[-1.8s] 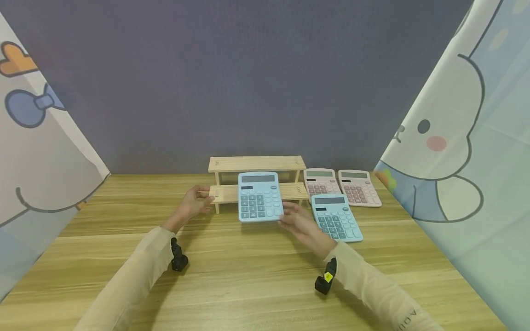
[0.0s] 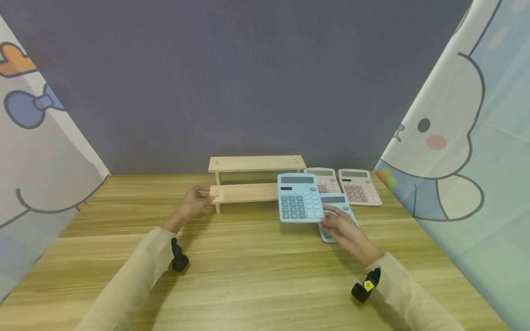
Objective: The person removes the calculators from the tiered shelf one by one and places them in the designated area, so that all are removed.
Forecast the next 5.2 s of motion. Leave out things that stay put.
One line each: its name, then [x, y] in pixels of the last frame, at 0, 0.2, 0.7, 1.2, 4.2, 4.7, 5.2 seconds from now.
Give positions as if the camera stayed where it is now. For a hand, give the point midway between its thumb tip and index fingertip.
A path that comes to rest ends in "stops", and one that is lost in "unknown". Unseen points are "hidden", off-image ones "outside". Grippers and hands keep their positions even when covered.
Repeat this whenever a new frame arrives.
light blue calculator: [300, 198] [306, 198] [321, 200] [333, 201] hidden [379, 214] [378, 214]
right hand: [323, 217] [329, 218] [345, 219] [359, 221] unknown

